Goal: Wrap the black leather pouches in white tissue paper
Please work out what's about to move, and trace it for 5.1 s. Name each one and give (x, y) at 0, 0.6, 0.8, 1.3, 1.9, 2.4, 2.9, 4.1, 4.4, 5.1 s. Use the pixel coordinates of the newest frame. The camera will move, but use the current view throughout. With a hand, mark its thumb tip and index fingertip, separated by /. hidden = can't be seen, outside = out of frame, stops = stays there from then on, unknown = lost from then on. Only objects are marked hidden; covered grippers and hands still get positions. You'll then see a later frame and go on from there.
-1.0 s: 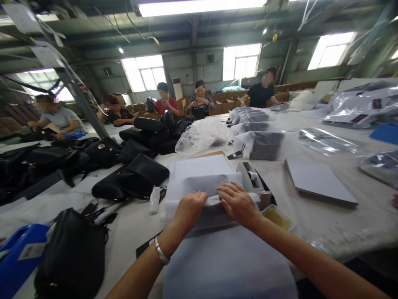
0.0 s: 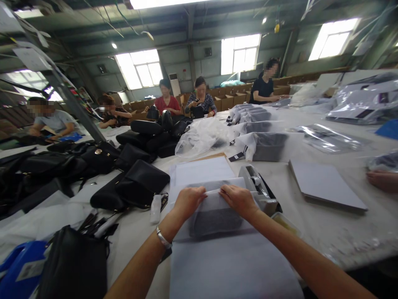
black leather pouch: (215, 212) (213, 207) (214, 207) (217, 207) (217, 207) (212, 206) (213, 206) (213, 206) (212, 206) (208, 207)
left hand: (206, 195)/(203, 196) (216, 206)/(218, 198) (215, 206)/(217, 194) stops
right hand: (221, 191)/(222, 192) (221, 186)/(220, 186) (234, 180)/(231, 176) (268, 195)/(266, 196) (280, 211)/(277, 212) (289, 204)/(278, 202) (221, 188)/(224, 187) (276, 197)/(274, 199) (277, 209)/(275, 213) (234, 195)/(235, 197)

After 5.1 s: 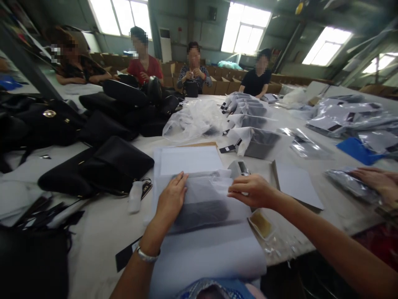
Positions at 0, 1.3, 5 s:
black leather pouch: (198, 202) (196, 201) (259, 118)
white tissue paper sheet: (198, 200) (196, 199) (257, 118)
left hand: (185, 188)/(189, 174) (186, 177)/(188, 166) unknown
right hand: (230, 195)/(229, 195) (211, 185)/(207, 178) (253, 149)/(253, 149)

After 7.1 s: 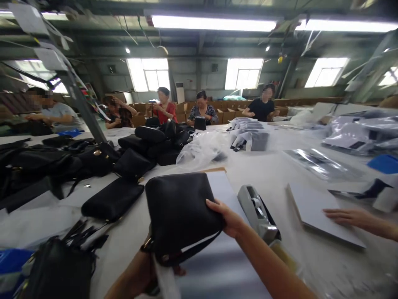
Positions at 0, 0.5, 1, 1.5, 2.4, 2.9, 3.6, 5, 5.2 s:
black leather pouch with tag: (182, 213) (208, 217) (207, 229) (205, 229) (211, 236) stops
white tissue paper sheet: (215, 241) (215, 241) (215, 241) (215, 241) (215, 241) (215, 241) (204, 206) (211, 213) (214, 219)
left hand: (155, 237)/(171, 249) (167, 251)/(172, 231) (209, 226)/(205, 205) (217, 236)/(214, 214) (214, 234)/(214, 214) (213, 236)/(213, 213) (216, 237)/(213, 215) (194, 196)/(196, 181) (193, 201)/(198, 201)
right hand: (206, 202)/(199, 200) (226, 212)/(221, 206) (227, 222)/(228, 207) (283, 253)/(275, 241) (289, 269)/(286, 256) (219, 186)/(216, 186) (212, 178)/(213, 175) (226, 194)/(222, 192) (239, 210)/(231, 208)

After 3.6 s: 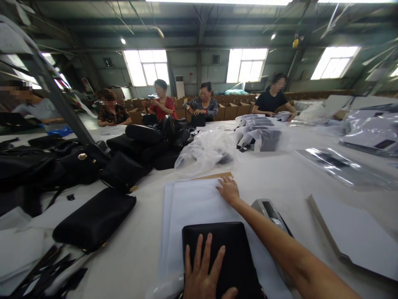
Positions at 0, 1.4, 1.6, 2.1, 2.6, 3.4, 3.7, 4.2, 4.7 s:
white tissue paper sheet: (208, 224) (223, 257) (226, 266) (223, 267) (223, 264) (232, 288) outside outside outside
left hand: (227, 278)/(222, 247) (197, 225)/(200, 205) (196, 237)/(202, 236) (196, 271)/(205, 263) (199, 271)/(205, 260) outside outside outside outside
right hand: (218, 187)/(218, 183) (242, 223)/(236, 220) (264, 251)/(252, 250) (245, 268)/(230, 264) (263, 298)/(263, 262) outside outside outside outside

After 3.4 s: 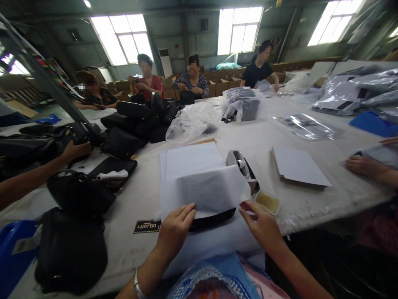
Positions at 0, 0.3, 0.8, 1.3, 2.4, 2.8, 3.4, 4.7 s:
black leather pouch with tag: (206, 199) (206, 199) (206, 199) (206, 199) (201, 191) stops
white tissue paper sheet: (205, 193) (204, 201) (206, 208) (207, 216) (203, 201) (202, 196) (200, 193) (200, 192)
left hand: (191, 216)/(196, 211) (196, 222)/(198, 216) (201, 225)/(207, 210) (199, 214)/(203, 202) (198, 207)/(200, 207) (194, 202)/(196, 201) (204, 203)/(210, 196) (204, 204)/(209, 195)
right hand: (239, 210)/(237, 204) (217, 219)/(212, 200) (224, 221)/(216, 209) (235, 252)/(228, 238) (216, 214)/(213, 198) (222, 197)/(215, 197) (217, 185)/(218, 185) (256, 191)/(255, 192)

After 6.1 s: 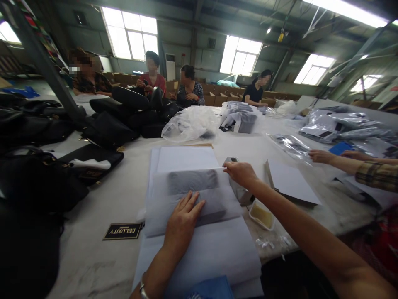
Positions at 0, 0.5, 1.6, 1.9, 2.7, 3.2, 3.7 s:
black leather pouch with tag: (195, 197) (196, 196) (194, 199) (191, 197) (188, 199) (193, 200) (200, 183)
white tissue paper sheet: (193, 198) (193, 197) (193, 199) (191, 197) (188, 199) (193, 200) (201, 182)
left hand: (197, 211)/(205, 202) (198, 211)/(205, 202) (186, 202)/(196, 186) (182, 196)/(183, 178) (175, 191)/(178, 174) (193, 193)/(192, 176) (175, 180)/(174, 166)
right hand: (223, 174)/(224, 170) (246, 181)/(244, 185) (260, 198)/(252, 196) (208, 200)/(209, 200) (179, 195)/(184, 177) (203, 216)/(197, 195) (202, 201)/(195, 181)

